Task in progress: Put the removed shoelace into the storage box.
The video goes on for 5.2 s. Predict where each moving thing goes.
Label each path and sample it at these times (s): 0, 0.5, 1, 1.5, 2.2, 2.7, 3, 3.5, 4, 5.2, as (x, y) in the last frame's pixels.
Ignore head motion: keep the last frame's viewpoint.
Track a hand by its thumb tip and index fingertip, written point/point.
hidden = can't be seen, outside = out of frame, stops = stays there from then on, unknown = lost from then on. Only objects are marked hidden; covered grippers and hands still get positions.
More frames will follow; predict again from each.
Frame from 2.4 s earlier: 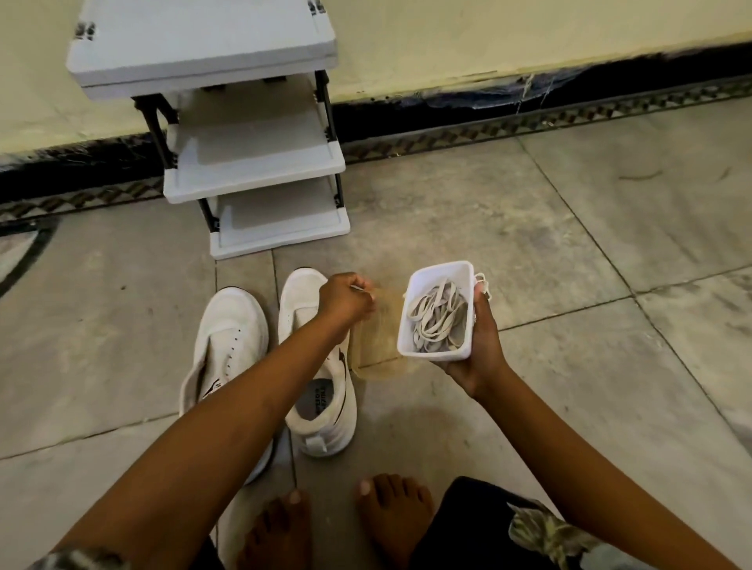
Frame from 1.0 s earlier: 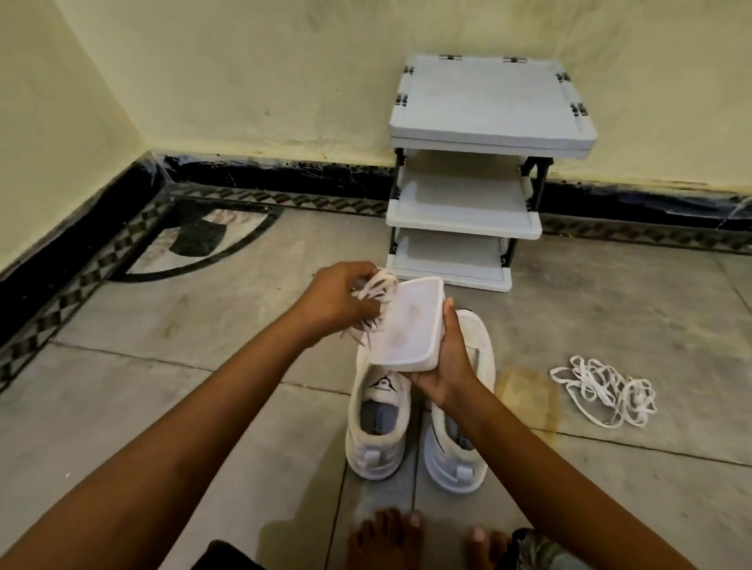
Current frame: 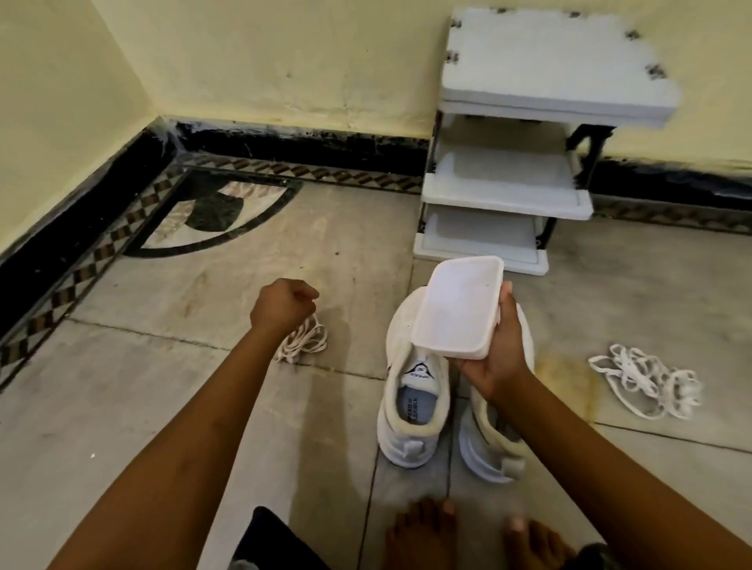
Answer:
white plastic storage box: (459, 307) (639, 346) outside outside (611, 354) (570, 344) (579, 352) (585, 357) (653, 400) (621, 398)
translucent yellow lid: (566, 391) (566, 391) (566, 391) (566, 391) (566, 391) (566, 391) (566, 391) (566, 391) (566, 391) (648, 367)
bunch of white shoelaces: (646, 381) (646, 381) (646, 381) (673, 370) (613, 272) (576, 330) (595, 337) (601, 358) (652, 399) (605, 389)
left hand: (310, 304)/(316, 296) (507, 323)/(515, 318) (651, 378)/(611, 357) (678, 377)/(664, 353) (595, 286)/(612, 274) (579, 330)/(585, 321) (596, 353)/(593, 329) (594, 344)/(602, 335) (592, 404)/(564, 366) (625, 401)/(647, 361)
right hand: (502, 284)/(456, 278) (714, 333)/(633, 311) outside outside (656, 349)/(603, 327) (612, 331)/(560, 310) (609, 335)/(555, 319) (627, 345)/(574, 327) (701, 397)/(653, 375) (655, 375)/(601, 361)

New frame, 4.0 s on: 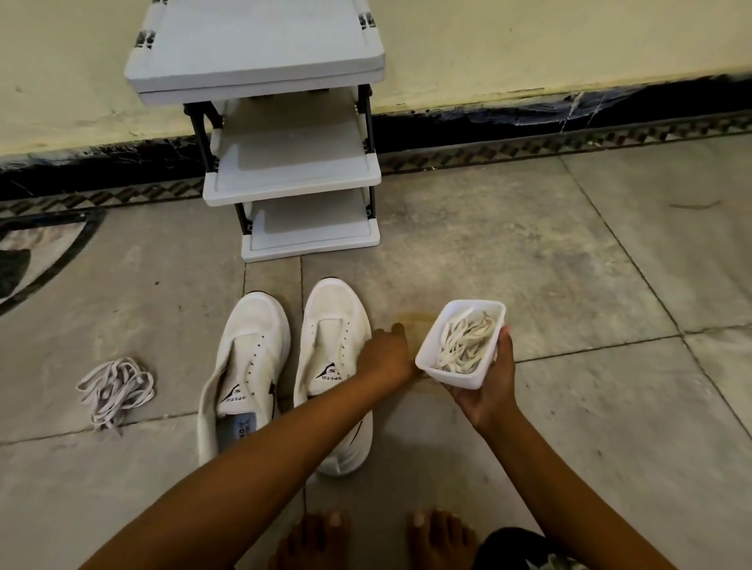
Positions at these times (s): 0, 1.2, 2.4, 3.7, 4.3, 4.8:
white plastic storage box: (462, 343) (439, 350) (406, 307) (343, 221) (321, 140) (316, 130)
translucent yellow lid: (414, 333) (431, 320) (406, 303) (342, 216) (317, 127) (314, 118)
bunch of white shoelaces: (464, 341) (429, 344) (406, 306) (342, 216) hidden hidden
left hand: (424, 361)/(400, 331) (421, 359)/(437, 312) (382, 326)/(391, 326) (312, 239)/(313, 242) (294, 134)/(293, 138) (271, 169)/(276, 170)
right hand: (499, 326)/(462, 318) (461, 318)/(425, 317) (446, 294)/(409, 300) (394, 183)/(353, 207) (336, 205)/(348, 160) (322, 217)/(330, 175)

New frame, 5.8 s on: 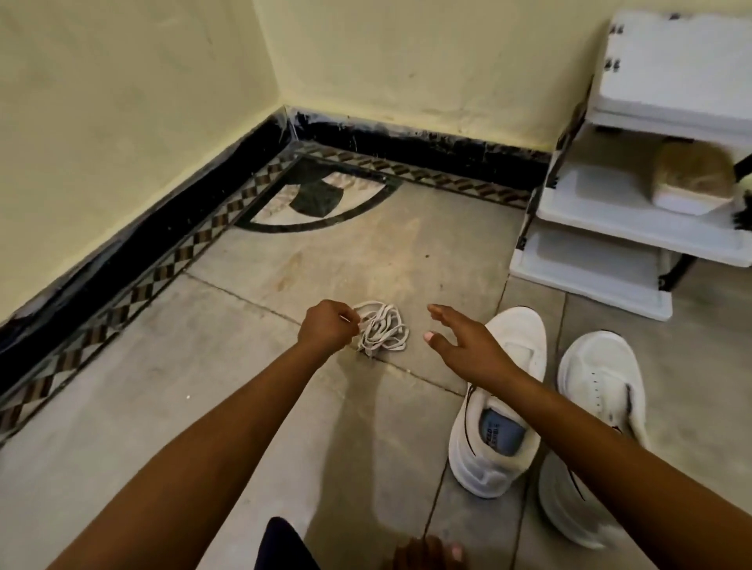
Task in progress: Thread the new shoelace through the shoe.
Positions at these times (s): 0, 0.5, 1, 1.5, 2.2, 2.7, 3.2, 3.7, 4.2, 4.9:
long off-white shoelace: hidden (371, 319) (397, 152) (480, 89) (477, 181) (552, 208) (566, 199) (597, 206) (577, 188) (548, 186)
left hand: (355, 330)/(359, 326) (367, 322)/(367, 316) (380, 73)/(392, 67) outside (356, 141)/(362, 131) (535, 216)/(548, 186) (514, 212)/(517, 210) (582, 197)/(585, 189) (553, 183)/(554, 161) (532, 174)/(540, 177)
right hand: (423, 330)/(425, 302) (441, 329)/(443, 307) (450, 197)/(448, 172) (471, 147)/(502, 103) (602, 222)/(592, 246) (566, 190)/(563, 165) (625, 195)/(616, 198) (597, 185)/(599, 185) (603, 185)/(607, 183) (669, 150)/(662, 112)

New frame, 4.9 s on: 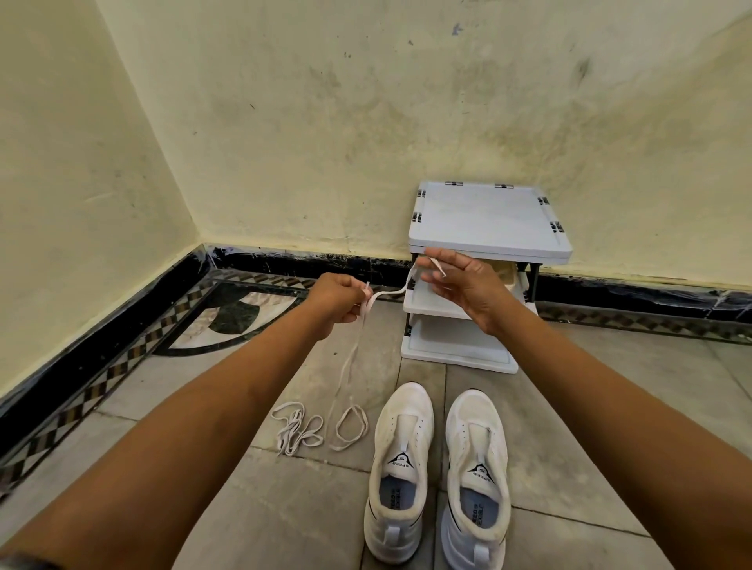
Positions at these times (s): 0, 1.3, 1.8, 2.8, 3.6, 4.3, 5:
long off-white shoelace: (376, 299) (412, 299) (414, 300) (422, 312) (454, 311) (448, 320) (505, 337)
left hand: (368, 291)/(371, 293) (415, 270)/(418, 270) (418, 270)/(419, 270) (321, 262)/(316, 259) (432, 298)/(429, 306) (345, 288)/(341, 296) (427, 271)/(429, 290)
right hand: (432, 273)/(422, 254) (418, 273)/(414, 284) (418, 272)/(416, 283) (498, 325)/(500, 344) (479, 324)/(481, 339) (554, 352)/(552, 368) (623, 317)/(643, 335)

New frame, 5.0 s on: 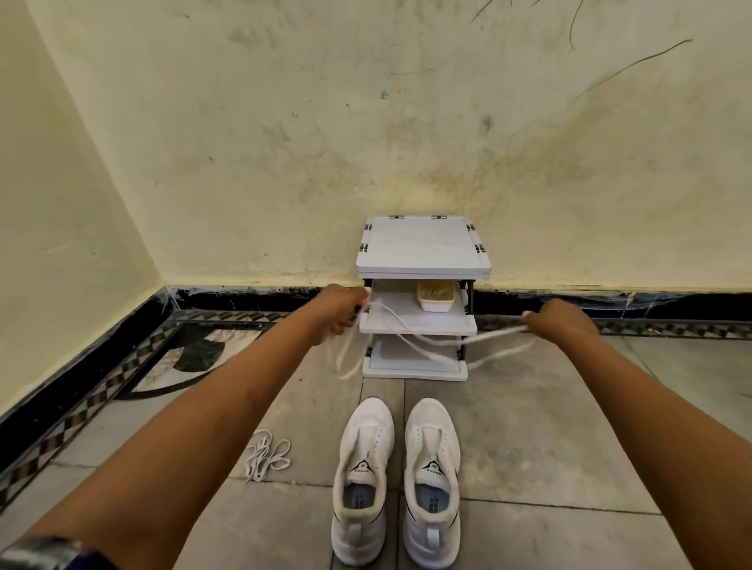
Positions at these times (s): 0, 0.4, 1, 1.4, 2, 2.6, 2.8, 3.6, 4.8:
long off-white shoelace: (435, 341) (401, 356) (404, 427) (390, 436) (437, 421) stops
left hand: (365, 291)/(368, 307) (400, 291)/(417, 298) (363, 373)/(366, 372) (364, 390)/(368, 390) (344, 435)/(357, 433) (340, 438)/(356, 432) (340, 439)/(357, 432) (338, 445)/(354, 436) (349, 424)/(349, 430)
right hand: (527, 317)/(543, 329) (414, 324)/(399, 327) (445, 393)/(449, 399) (369, 402)/(363, 404) (363, 426)/(363, 434) (360, 431)/(364, 436) (358, 431)/(364, 436) (361, 432)/(356, 436) (357, 439)/(353, 437)

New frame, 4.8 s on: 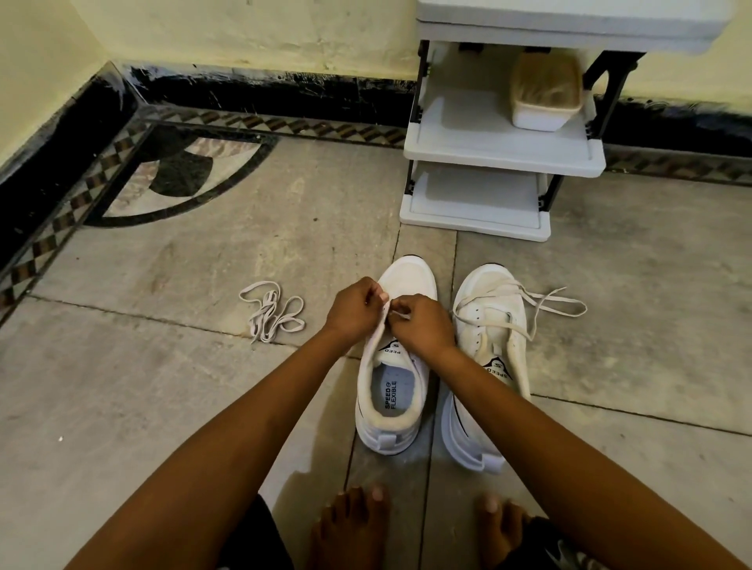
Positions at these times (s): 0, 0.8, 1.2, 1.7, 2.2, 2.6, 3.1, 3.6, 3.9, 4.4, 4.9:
long off-white shoelace: (511, 303) (519, 295) (363, 271) (366, 295) (411, 299) (431, 259) (405, 267) (423, 277) (345, 275) (345, 282) (347, 283)
left hand: (381, 292)/(381, 299) (384, 290)/(375, 311) (332, 209)/(332, 211) (360, 253)/(366, 267) (353, 285)/(367, 286) (414, 259)/(420, 263) (304, 258)/(308, 241) (420, 280)/(425, 273) (394, 293)/(397, 296) (406, 299)/(401, 301) (409, 309)/(419, 310)
right hand: (390, 312)/(384, 307) (385, 323)/(411, 276) (384, 325)/(411, 278) (383, 325)/(411, 279) (457, 311)/(450, 304) (439, 262)/(437, 272) (495, 269)/(475, 262) (425, 277)/(430, 244) (397, 322)/(417, 304) (417, 317)/(419, 303) (413, 319)/(412, 301)

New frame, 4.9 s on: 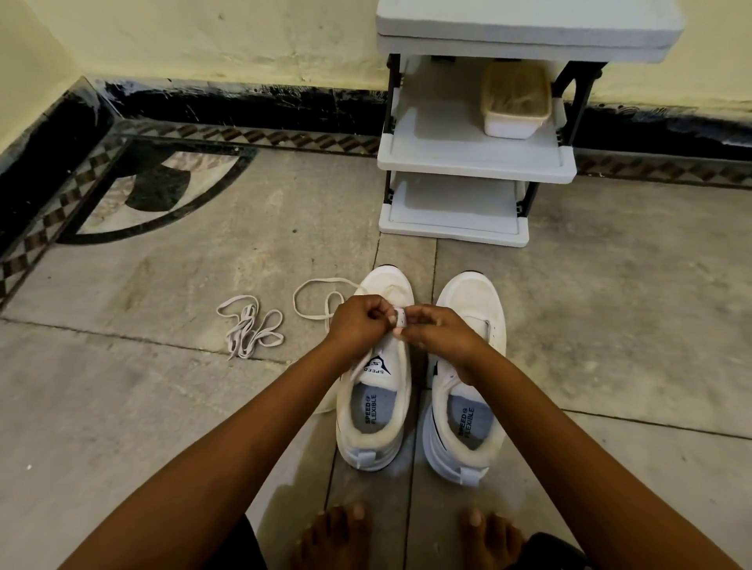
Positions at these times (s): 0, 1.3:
long off-white shoelace: (323, 296) (442, 275)
left hand: (387, 321)/(397, 321) (357, 333)/(352, 337)
right hand: (391, 331)/(390, 313) (537, 131)/(536, 121)

